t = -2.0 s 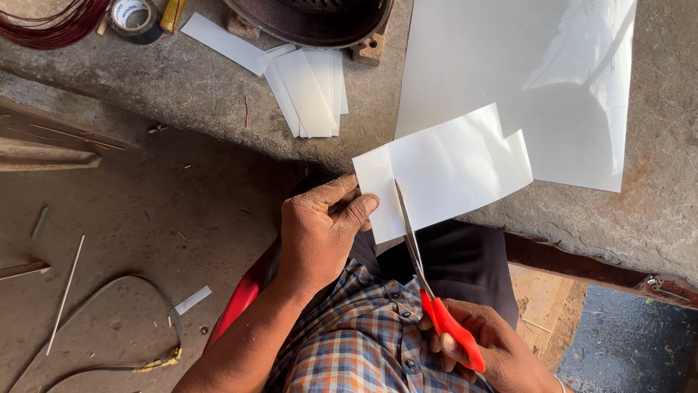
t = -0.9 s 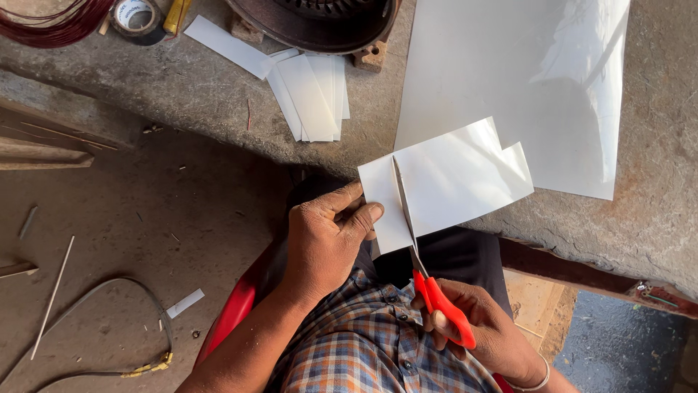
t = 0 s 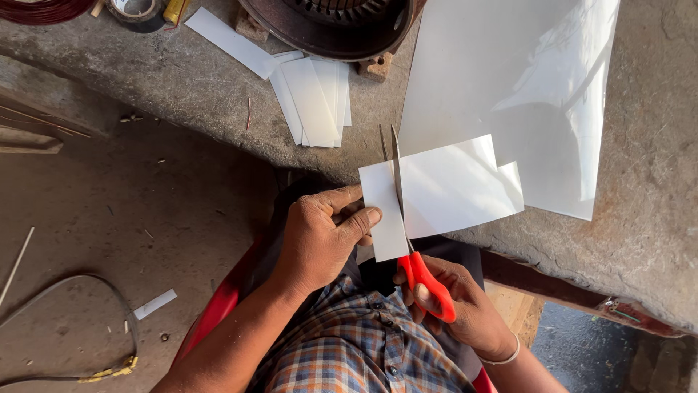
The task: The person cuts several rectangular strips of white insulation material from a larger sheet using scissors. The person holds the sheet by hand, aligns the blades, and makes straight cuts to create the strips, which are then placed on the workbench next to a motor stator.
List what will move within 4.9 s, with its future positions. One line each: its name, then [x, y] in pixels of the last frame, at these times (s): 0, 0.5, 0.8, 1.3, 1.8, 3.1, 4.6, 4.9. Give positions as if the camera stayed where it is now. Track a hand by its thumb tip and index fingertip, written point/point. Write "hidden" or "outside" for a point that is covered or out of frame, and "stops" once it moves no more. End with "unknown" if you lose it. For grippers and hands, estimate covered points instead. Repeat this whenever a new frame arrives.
red-handled scissors: [410, 249] [403, 238] [514, 218] [594, 210] [590, 215] [590, 215] [591, 217] [611, 247]
notched white insulation sheet: [447, 193] [453, 183] [451, 178] [451, 178] [433, 193] [441, 209] [423, 193] [422, 180]
white insulation strip: [384, 212] [378, 205] [317, 147] [287, 100] [359, 210] [391, 226] [372, 205] [373, 190]
left hand: [379, 211]/[382, 193] [372, 205]/[377, 185] [318, 155]/[319, 140] [283, 104]/[208, 18] [354, 206]/[351, 178] [386, 232]/[373, 184] [368, 209]/[364, 200] [369, 194]/[364, 189]
right hand: [415, 284]/[400, 282] [404, 269]/[394, 272] [510, 269]/[498, 238] [611, 246]/[618, 221] [420, 239]/[418, 208] [413, 259]/[405, 256] [604, 259]/[624, 236] [598, 274]/[595, 258]

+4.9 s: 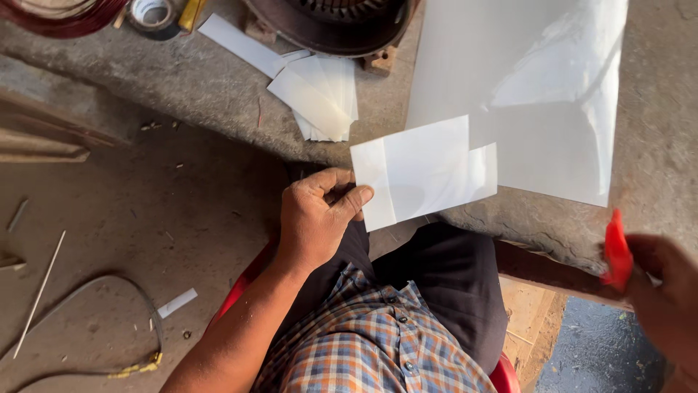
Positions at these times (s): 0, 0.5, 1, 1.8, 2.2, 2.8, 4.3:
red-handled scissors: [615, 229] [439, 290] [426, 278] [425, 279] [425, 274] [424, 266] [583, 196]
notched white insulation sheet: [423, 174] [442, 164] [444, 170] [442, 167] [438, 179] [446, 188] [461, 181]
white insulation strip: [373, 184] [385, 181] [391, 187] [390, 184] [395, 191] [399, 199] [318, 137]
left hand: [369, 188]/[365, 184] [381, 187]/[378, 181] [387, 194]/[383, 184] [387, 191]/[383, 179] [391, 196]/[387, 183] [396, 205]/[395, 194] [322, 146]/[318, 126]
right hand: [608, 259]/[605, 244] [462, 340]/[449, 309] [435, 319]/[421, 298] [430, 321]/[420, 307] [429, 316]/[418, 305] [426, 303]/[411, 297] [570, 239]/[572, 211]

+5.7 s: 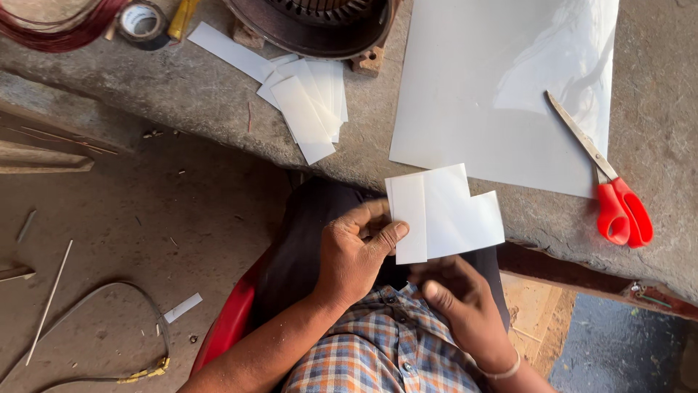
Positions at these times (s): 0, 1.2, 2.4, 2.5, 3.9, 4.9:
red-handled scissors: [609, 179] [611, 178] [426, 278] [422, 276] [420, 261] [413, 236]
notched white insulation sheet: [444, 215] [432, 205] [424, 174] [424, 174] [428, 183] [437, 187]
white insulation strip: [409, 219] [394, 208] [387, 181] [387, 181] [394, 189] [395, 194]
left hand: [404, 224]/[398, 205] [390, 214]/[386, 200] [383, 189]/[381, 184] [383, 190]/[381, 183] [390, 195]/[387, 186] [389, 198]/[389, 190]
right hand: [428, 284]/[421, 269] [619, 219]/[634, 200] [440, 318]/[424, 302] [436, 319]/[419, 298] [428, 303]/[410, 296] [420, 270]/[407, 264]

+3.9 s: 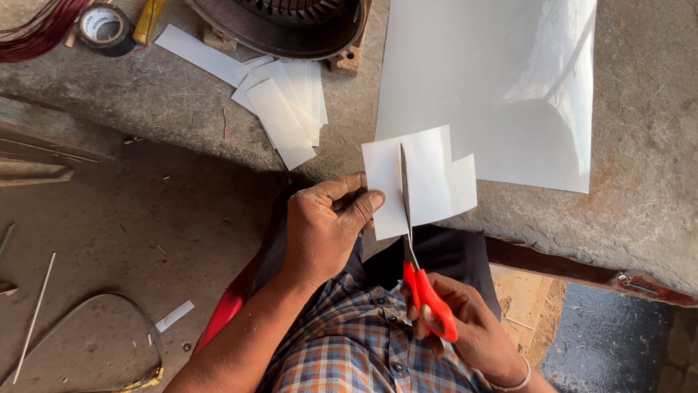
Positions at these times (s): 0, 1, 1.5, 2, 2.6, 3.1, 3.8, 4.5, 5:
red-handled scissors: [412, 262] [404, 237] [446, 215] [602, 175] [593, 176] stops
notched white insulation sheet: [420, 182] [427, 187] [435, 184] [435, 184] [443, 192] [417, 193] [437, 207] [438, 209] [413, 197]
white insulation strip: [385, 189] [386, 194] [372, 183] [272, 110] [390, 210] [394, 201] [411, 211] [413, 213] [387, 197]
left hand: [381, 195]/[378, 186] [380, 199]/[381, 190] [365, 190]/[368, 181] [271, 119]/[237, 70] [386, 215]/[387, 206] [392, 211]/[391, 210] [406, 224]/[406, 226] [405, 219]/[406, 219] [383, 204]/[383, 211]
right hand: [422, 302]/[404, 296] [412, 270]/[400, 263] [454, 255]/[445, 232] [606, 211]/[622, 201] [434, 238]/[461, 166] [445, 262]/[471, 237] [437, 248]/[428, 242] [436, 247]/[426, 247] [610, 218]/[622, 202]

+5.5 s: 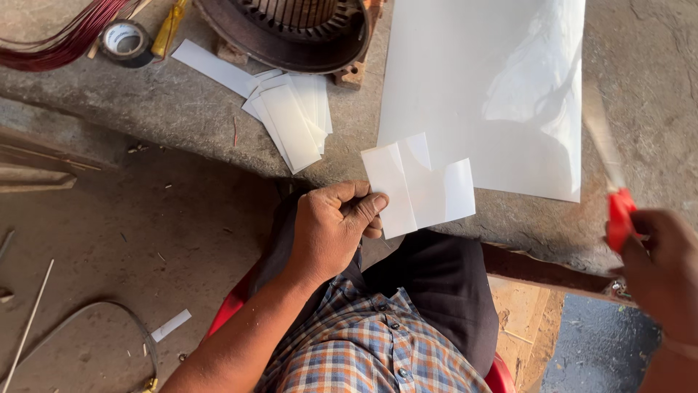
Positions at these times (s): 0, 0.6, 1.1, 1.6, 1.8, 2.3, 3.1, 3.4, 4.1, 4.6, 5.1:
red-handled scissors: [617, 191] [443, 292] [434, 282] [431, 276] [430, 280] [429, 272] [427, 253] [429, 245] [420, 231] [597, 185] [614, 173]
notched white insulation sheet: [419, 188] [434, 190] [436, 193] [439, 197] [437, 199] [434, 203] [441, 205] [444, 204] [433, 198] stops
white insulation strip: [389, 191] [400, 192] [403, 195] [406, 199] [406, 202] [408, 208] [410, 213] [409, 212] [402, 210] [308, 136] [360, 145]
left hand: [385, 198]/[384, 203] [397, 199]/[396, 203] [400, 202]/[398, 207] [403, 205]/[401, 208] [402, 206]/[401, 209] [402, 211]/[401, 213] [403, 214]/[404, 217] [401, 213]/[403, 216] [394, 210]/[394, 215] [300, 144]/[292, 128] [351, 147]/[345, 134]
right hand: [617, 232]/[622, 220] [452, 342]/[443, 323] [437, 327]/[430, 313] [433, 320]/[425, 310] [430, 319]/[420, 312] [429, 312]/[419, 303] [427, 291]/[415, 282] [427, 283]/[413, 273] [415, 264]/[407, 263] [585, 228]/[604, 213] [621, 211]/[636, 195]

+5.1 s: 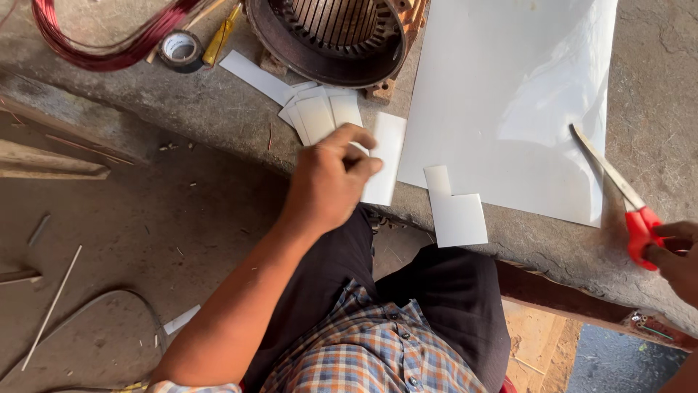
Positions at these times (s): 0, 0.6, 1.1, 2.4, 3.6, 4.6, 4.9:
notched white insulation sheet: [455, 213] [455, 213] [465, 219] [468, 245] [486, 249] [475, 243] [474, 242]
narrow white insulation strip: [256, 77] [256, 77] [247, 72] [394, 246] [449, 239] [440, 234] [441, 234]
left hand: [376, 160]/[371, 148] [243, 87]/[239, 60] [245, 104]/[244, 70] [381, 257]/[387, 253] [446, 226]/[444, 189] [438, 221]/[439, 194] [438, 221]/[438, 195]
right hand: [642, 245]/[659, 230] [529, 282]/[558, 219] [459, 275]/[485, 213] [492, 258]/[476, 236] [455, 271]/[456, 255] [451, 269]/[448, 254] [452, 271]/[448, 255]

